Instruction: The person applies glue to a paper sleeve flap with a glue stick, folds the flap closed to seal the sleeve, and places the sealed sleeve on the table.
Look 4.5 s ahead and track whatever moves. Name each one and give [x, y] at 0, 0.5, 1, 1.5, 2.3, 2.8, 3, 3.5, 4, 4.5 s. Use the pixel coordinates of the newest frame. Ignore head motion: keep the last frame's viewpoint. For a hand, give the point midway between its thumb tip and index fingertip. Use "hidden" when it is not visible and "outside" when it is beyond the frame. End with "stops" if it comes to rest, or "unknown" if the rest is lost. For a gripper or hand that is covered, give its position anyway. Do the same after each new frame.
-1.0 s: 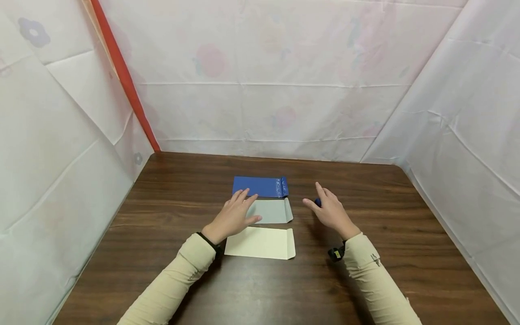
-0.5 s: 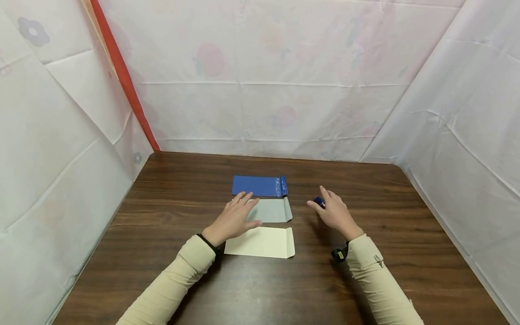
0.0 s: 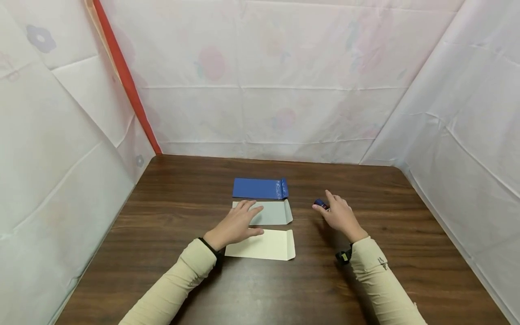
glue stick with dark label: hidden [327, 209] [327, 209] [327, 210] [327, 211] [325, 210] [324, 210] [322, 208] [318, 206] [311, 206]
blue glue stick cap: [319, 203] [319, 203] [319, 203] [319, 203] [319, 204] [317, 204] [316, 204] [313, 202] [309, 199] [302, 199]
left hand: [257, 220] [257, 229] [257, 239] [255, 246] [255, 248] [255, 247] [255, 245] [255, 241] [252, 226] [254, 216]
right hand: [315, 198] [320, 201] [321, 206] [320, 211] [320, 212] [319, 212] [318, 212] [314, 211] [310, 209] [303, 209]

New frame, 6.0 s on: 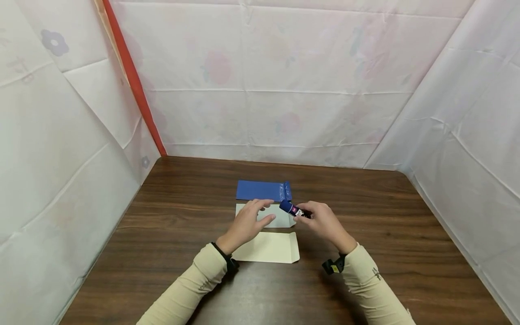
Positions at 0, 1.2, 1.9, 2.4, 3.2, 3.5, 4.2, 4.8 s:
glue stick with dark label: [297, 212] [289, 219] [287, 220] [287, 219] [291, 218] [292, 218] [296, 219] [299, 215]
blue glue stick cap: [286, 206] [276, 214] [274, 215] stops
right hand: [288, 215] [278, 223] [276, 225] [278, 222] [283, 220] [283, 222] [286, 223] [290, 219]

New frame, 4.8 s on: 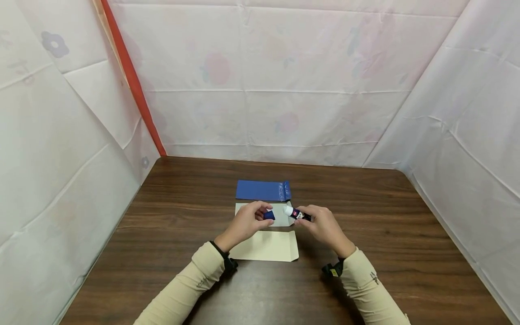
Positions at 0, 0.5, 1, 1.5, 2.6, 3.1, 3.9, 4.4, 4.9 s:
glue stick with dark label: [298, 214] [301, 211] [304, 209] [305, 207] [308, 205] [307, 206] [305, 206] [303, 205] [301, 206]
blue glue stick cap: [270, 215] [272, 213] [278, 210] [286, 209] [302, 216] [304, 219] stops
left hand: [266, 217] [268, 215] [273, 212] [282, 211] [297, 218] [296, 223] [293, 211] [287, 211] [284, 213]
right hand: [289, 217] [293, 214] [295, 211] [295, 210] [300, 207] [298, 207] [297, 207] [295, 208] [292, 210]

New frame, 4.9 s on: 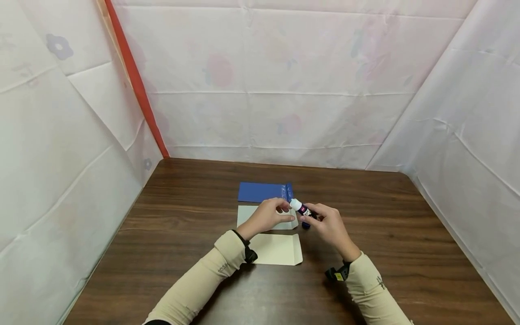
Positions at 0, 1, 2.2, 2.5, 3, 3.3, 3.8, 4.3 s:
glue stick with dark label: [304, 209] [298, 213] [298, 213] [295, 212] [294, 212] [293, 211] stops
left hand: [287, 215] [288, 219] [288, 217] [286, 215] [284, 212] [283, 211] [283, 208] [279, 208]

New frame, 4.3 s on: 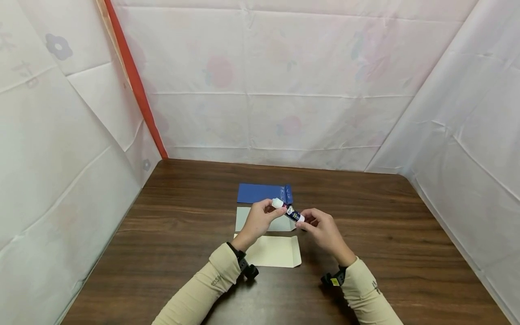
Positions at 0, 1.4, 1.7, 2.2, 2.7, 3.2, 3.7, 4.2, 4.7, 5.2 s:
right hand: [291, 222] [288, 223] [289, 222] [289, 222] [291, 221] [285, 218] [280, 216] stops

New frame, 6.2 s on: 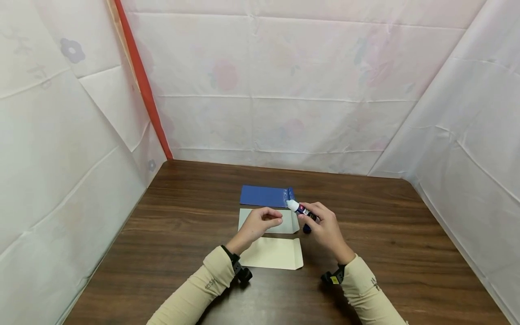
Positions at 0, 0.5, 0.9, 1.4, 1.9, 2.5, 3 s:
glue stick with dark label: [303, 210] [306, 215] [307, 219] [306, 224] [305, 228] stops
left hand: [275, 220] [273, 226] [273, 233] [271, 242] [270, 252] [269, 255] [269, 256]
right hand: [292, 211] [295, 215] [296, 219] [295, 225] [294, 230] stops

